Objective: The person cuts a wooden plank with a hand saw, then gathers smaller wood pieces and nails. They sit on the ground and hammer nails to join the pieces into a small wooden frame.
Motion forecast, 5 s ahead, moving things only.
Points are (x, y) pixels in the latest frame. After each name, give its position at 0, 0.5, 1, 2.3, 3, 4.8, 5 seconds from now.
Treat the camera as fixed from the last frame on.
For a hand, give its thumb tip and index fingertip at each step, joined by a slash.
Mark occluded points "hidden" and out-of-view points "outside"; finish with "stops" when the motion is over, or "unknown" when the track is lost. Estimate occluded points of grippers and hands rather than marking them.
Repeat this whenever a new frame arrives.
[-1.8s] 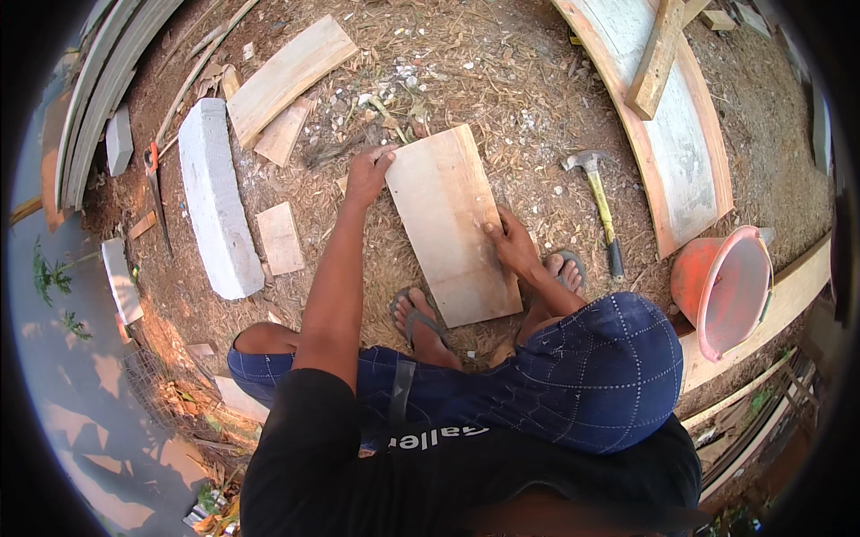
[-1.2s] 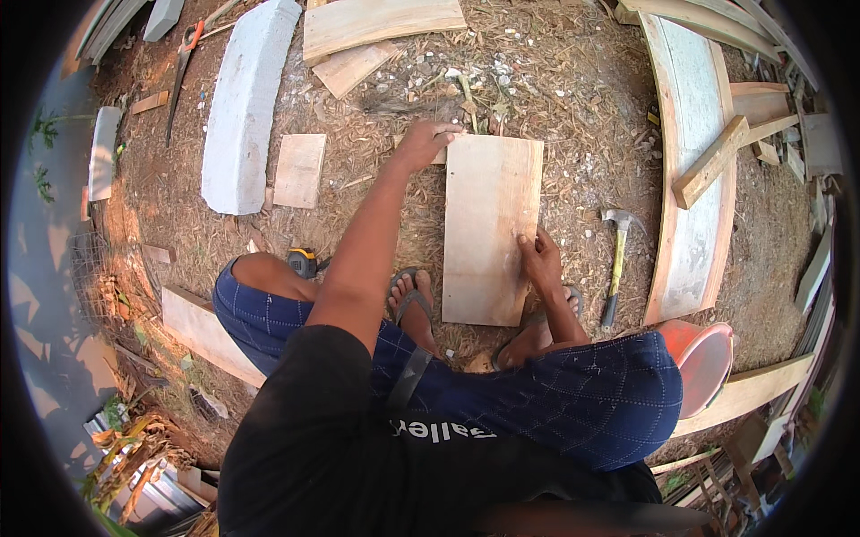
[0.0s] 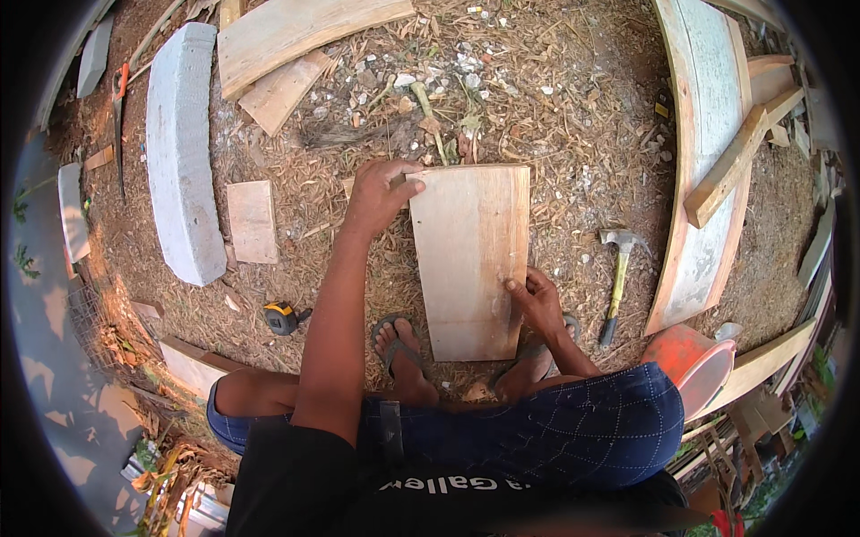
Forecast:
wide rectangular wooden board: (470, 260) (469, 253) (478, 280) stops
handful of small nails: hidden hidden hidden (677, 324) (676, 325) (594, 260) (575, 254)
left hand: (422, 187)/(416, 173) (420, 192)/(414, 176) (407, 170)/(407, 153) (282, 187)/(286, 148) (280, 197)/(282, 161) (586, 236)/(609, 243) (567, 230)/(587, 231)
right hand: (509, 283)/(508, 270) (507, 288)/(505, 276) (539, 289)/(541, 266) (665, 328)/(663, 328) (661, 331)/(662, 331) (587, 285)/(585, 260) (573, 280)/(568, 254)

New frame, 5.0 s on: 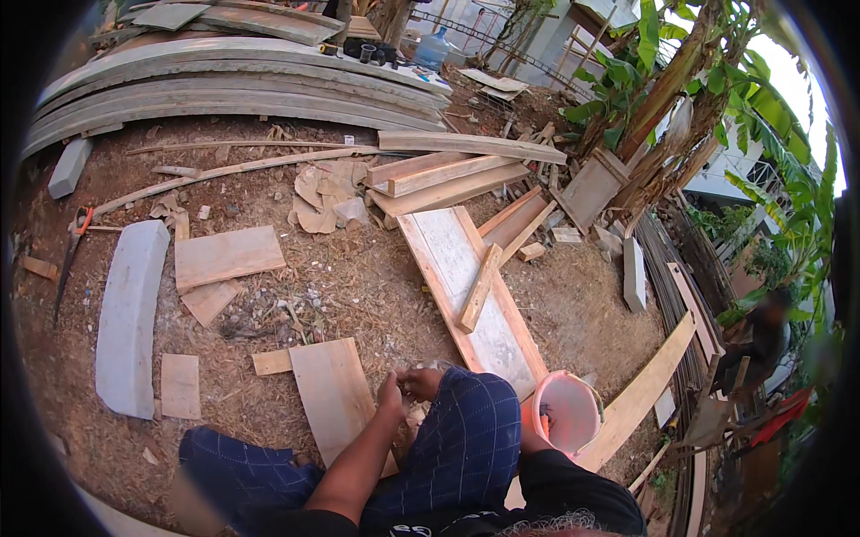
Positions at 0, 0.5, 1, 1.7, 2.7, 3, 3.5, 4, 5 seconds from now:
yellow-handled claw hammer: hidden hidden (427, 364) (441, 384) (375, 345) (396, 356) (424, 309) (428, 306) (377, 342)
handful of small nails: (402, 379) (423, 364) (413, 386) hidden hidden hidden hidden hidden hidden
left hand: (391, 369)/(406, 368) (380, 359)/(384, 353) (407, 389)/(406, 384) (338, 344)/(337, 340) (347, 347)/(343, 343) (339, 339)/(335, 333) (333, 339)/(322, 340) stops
right hand: (404, 387)/(396, 377) (412, 359)/(412, 349) (411, 378)/(415, 384) (445, 407)/(453, 395) (399, 368)/(391, 344) (412, 378)/(407, 355) (414, 342)/(418, 315) (415, 335)/(412, 317) (402, 348)/(407, 346)

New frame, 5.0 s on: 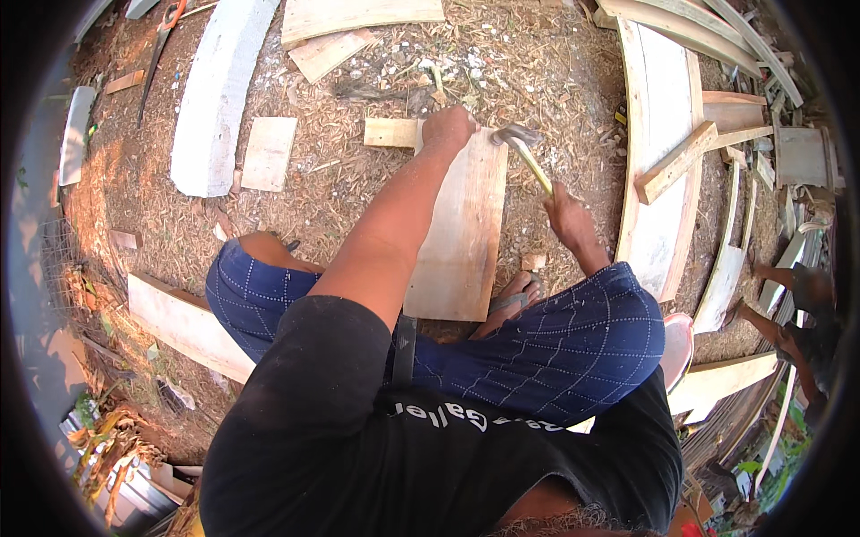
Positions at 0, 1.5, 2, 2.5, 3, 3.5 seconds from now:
yellow-handled claw hammer: (531, 161) (552, 185) (557, 169) (523, 171) (519, 159) (492, 164)
left hand: (476, 130)/(462, 125) (537, 202)/(538, 195) (521, 208)/(517, 201) (451, 133)/(447, 127) stops
right hand: (557, 183)/(564, 183) (530, 227)/(534, 222) (531, 209)/(538, 202) (513, 216)/(519, 210) (519, 195)/(525, 181) (511, 200)/(517, 197)

